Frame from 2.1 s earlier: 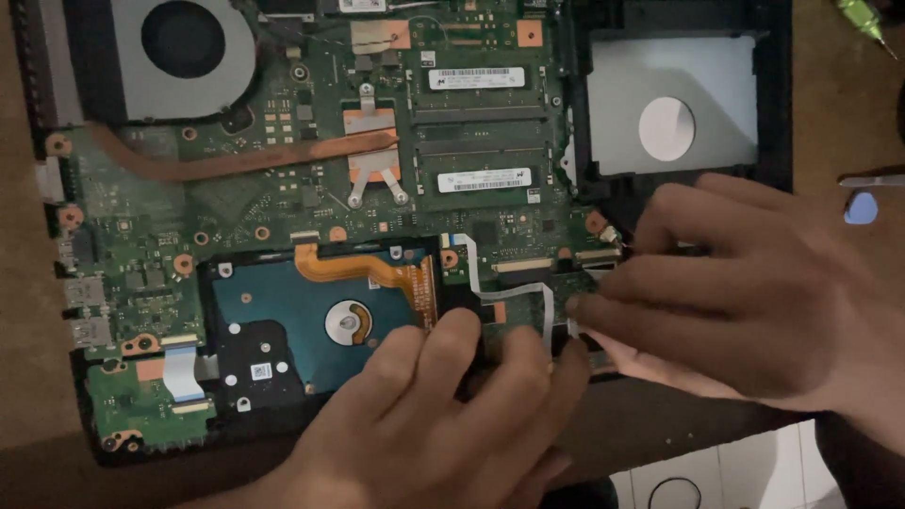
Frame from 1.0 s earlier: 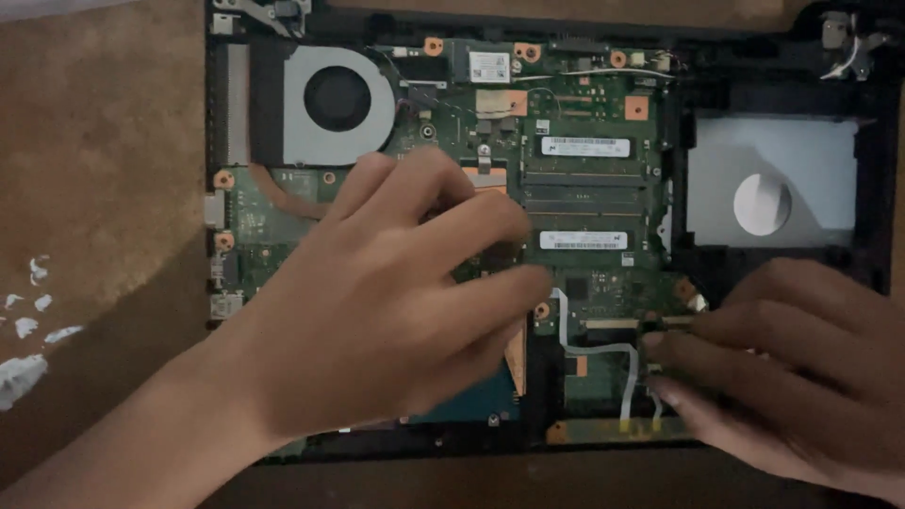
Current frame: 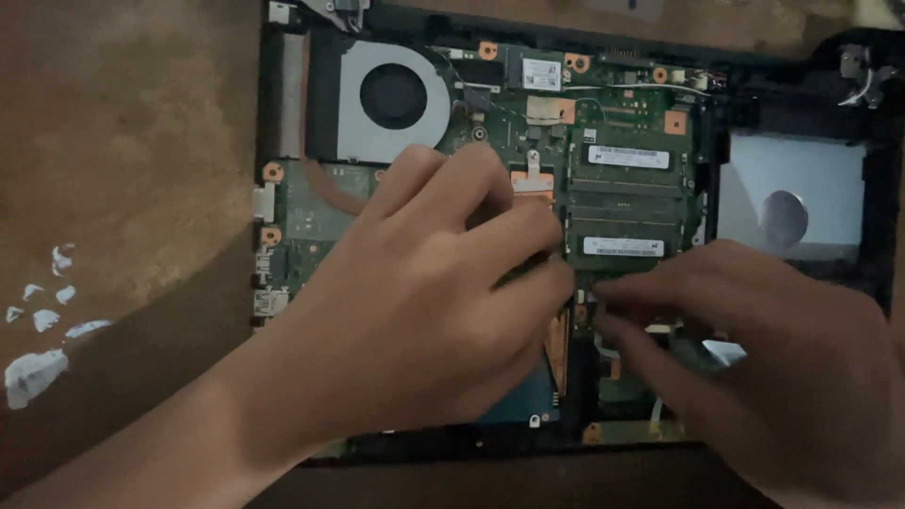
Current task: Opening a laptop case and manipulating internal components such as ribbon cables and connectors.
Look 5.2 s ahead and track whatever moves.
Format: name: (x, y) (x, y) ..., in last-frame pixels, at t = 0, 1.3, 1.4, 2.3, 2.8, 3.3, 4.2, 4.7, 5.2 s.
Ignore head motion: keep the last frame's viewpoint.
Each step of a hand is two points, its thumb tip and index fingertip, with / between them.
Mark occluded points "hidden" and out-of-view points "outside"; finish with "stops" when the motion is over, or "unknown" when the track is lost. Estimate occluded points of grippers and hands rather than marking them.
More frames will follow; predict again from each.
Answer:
long white ribbon cable with blue tip: (608, 353) (608, 345) (607, 347) (607, 330) (605, 335) (624, 348) (671, 380) (670, 367) (669, 345)
left hand: (569, 279)/(520, 297) (542, 297)/(530, 277) (545, 295)/(525, 279) (547, 299)/(535, 278) (546, 298)/(536, 277) (548, 299)/(538, 275) (690, 381)/(677, 361) (680, 364)/(660, 366) (648, 479)/(606, 463)
right hand: (615, 329)/(600, 301) (607, 316)/(608, 297) (604, 317)/(605, 303) (610, 293)/(609, 317) (615, 289)/(622, 328) (612, 298)/(619, 315) (698, 340)/(677, 349) (667, 367)/(684, 339) (710, 318)/(727, 292)

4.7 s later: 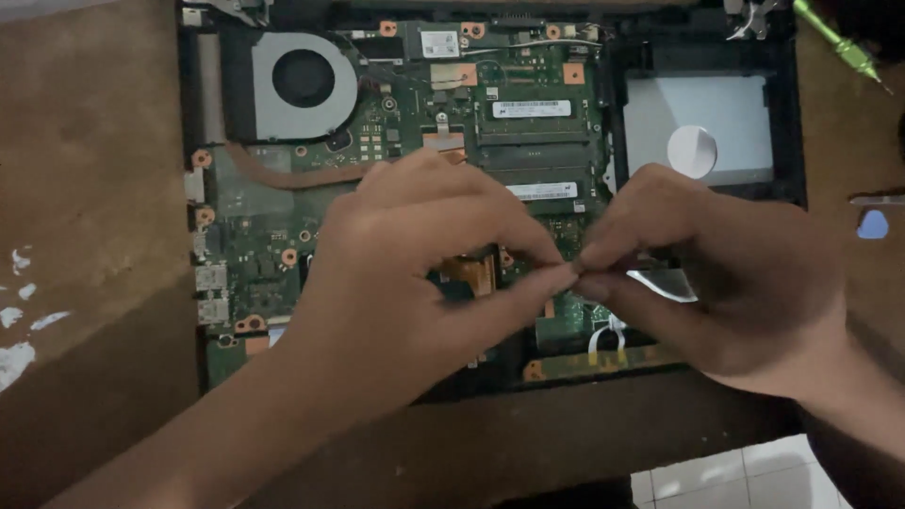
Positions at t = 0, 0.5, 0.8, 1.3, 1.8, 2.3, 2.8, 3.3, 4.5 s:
long white ribbon cable with blue tip: (580, 287) (590, 275) (574, 251) (560, 289) stops
left hand: (568, 272)/(553, 278) (574, 395)/(538, 388) (566, 372)/(520, 387) (541, 350)/(522, 366) (560, 371)/(517, 347) (551, 361)/(508, 374) (559, 378)/(507, 392) (564, 414)/(527, 393) (616, 405)/(610, 364)
right hand: (583, 291)/(591, 260) (620, 243)/(628, 214) (616, 220)/(628, 207) (651, 195)/(668, 187) (648, 331)/(649, 311) (630, 319)/(627, 305) (669, 339)/(644, 301) (630, 375)/(623, 336) (639, 349)/(641, 290)

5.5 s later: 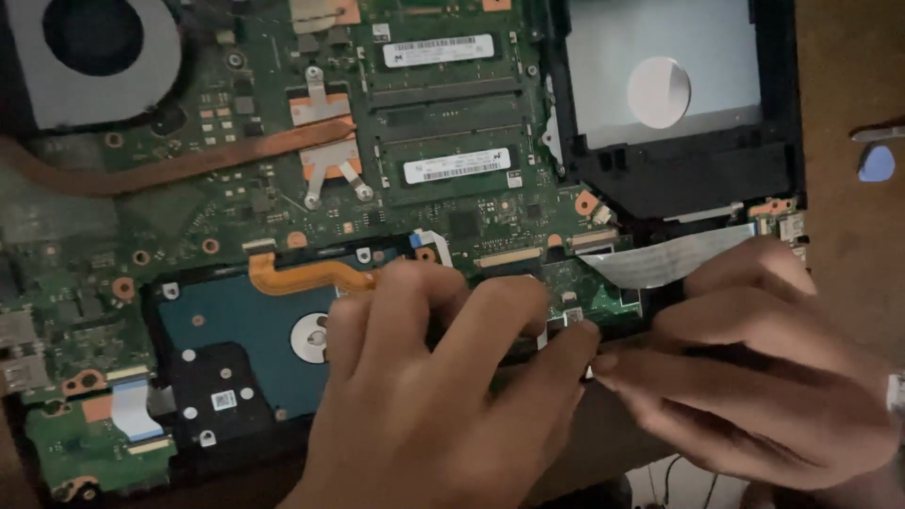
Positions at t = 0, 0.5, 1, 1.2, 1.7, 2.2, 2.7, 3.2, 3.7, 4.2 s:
narrow green and orange circuit board: hidden hidden hidden (596, 366) (620, 359) (604, 369) (562, 364) (564, 362) (553, 373) (567, 367)
left hand: (596, 352)/(583, 345) (590, 367)/(580, 344) (594, 342)/(578, 345) (606, 347)/(582, 352) (596, 338)/(583, 352) (574, 372)/(578, 357) (462, 441)/(446, 383) (481, 414)/(459, 401) (504, 281)/(497, 312) (551, 238)/(518, 308)
right hand: (643, 411)/(604, 384) (646, 417)/(608, 386) (615, 405)/(596, 372) (635, 367)/(621, 343) (640, 387)/(646, 369) (581, 310)/(568, 288) (715, 368)/(663, 311) (661, 368)/(664, 316) (593, 352)/(590, 286) (611, 379)/(598, 359)

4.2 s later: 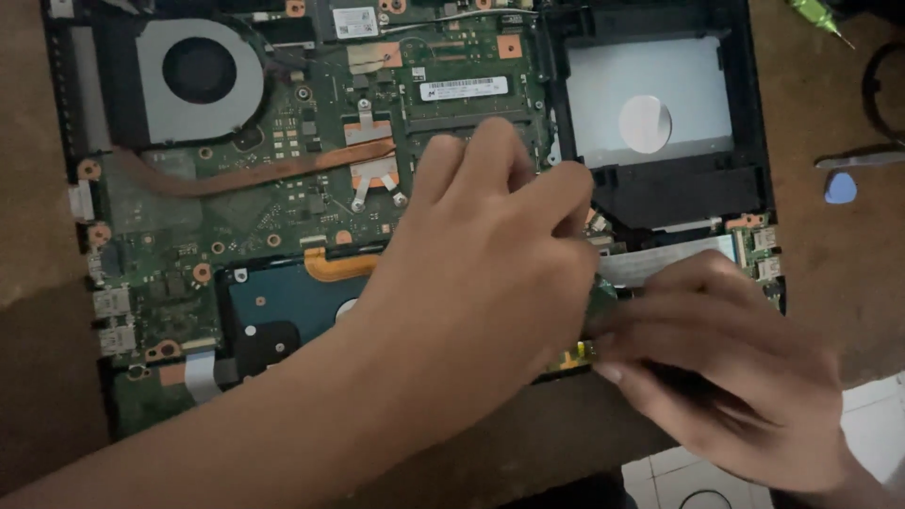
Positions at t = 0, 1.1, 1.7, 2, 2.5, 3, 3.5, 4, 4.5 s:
narrow green and orange circuit board: (571, 355) (563, 355) (563, 357) (562, 355) (557, 355) (569, 351) (582, 347) (594, 342) (589, 346)
left hand: (556, 240)/(528, 299) (554, 356)/(508, 374) (505, 312)/(473, 375) (517, 330)/(475, 386) (544, 310)/(513, 333) (565, 334)/(542, 323) (568, 335)/(549, 326) (551, 339)/(571, 326) (555, 336)/(545, 338)
right hand: (610, 362)/(599, 346) (588, 352)/(574, 332) (580, 363)/(583, 316) (571, 351)/(579, 315) (573, 332)/(577, 324) (575, 345)/(583, 327) (578, 357)/(581, 330) (596, 307)/(580, 266) (599, 292)/(579, 278)

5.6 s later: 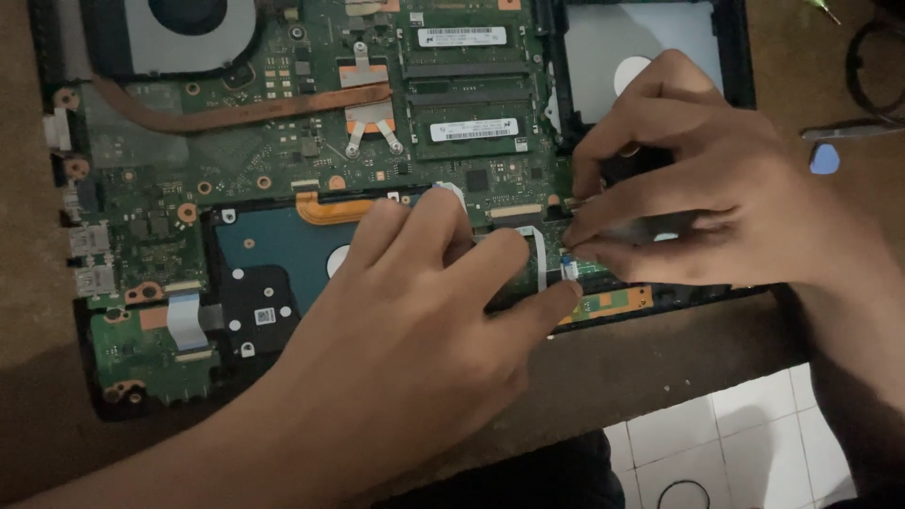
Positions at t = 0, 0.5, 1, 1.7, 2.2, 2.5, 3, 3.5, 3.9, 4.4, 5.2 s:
left hand: (525, 304)/(564, 288) (533, 306)/(561, 287) (521, 294)/(543, 302) (526, 307)/(537, 291) (525, 305)/(553, 274) (523, 275)/(508, 300) (544, 288)/(506, 320) (556, 304)/(527, 317) (564, 314)/(536, 316) (569, 322)/(583, 291) (549, 332)/(585, 301)
right hand: (576, 248)/(577, 246) (579, 254)/(579, 248) (581, 255)/(580, 249) (582, 255)/(577, 248) (583, 255)/(578, 248) (586, 255)/(581, 247) (586, 254)/(582, 244) (569, 264)/(595, 238) (563, 255)/(589, 239) (633, 248)/(626, 234) (819, 49)/outside

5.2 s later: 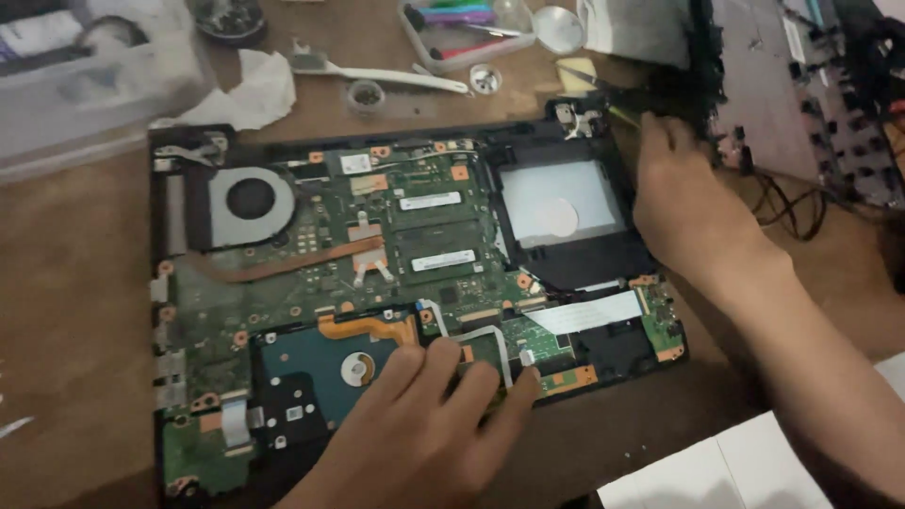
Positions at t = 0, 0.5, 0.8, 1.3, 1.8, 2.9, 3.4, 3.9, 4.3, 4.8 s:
metal spudger: (492, 30) (492, 30) (492, 30) (479, 49) (487, 45) (590, 23) (674, 293) (666, 322) (631, 362) (617, 367)
right hand: (676, 183)/(645, 118) (591, 170)/(614, 129) (554, 65)/(517, 29) (511, 18)/(492, 30) (509, 34)/(499, 43) (584, 38)/(576, 88) (689, 309)/(619, 324) (602, 363)/(616, 344) (577, 365)/(586, 363) (575, 378)/(567, 380)

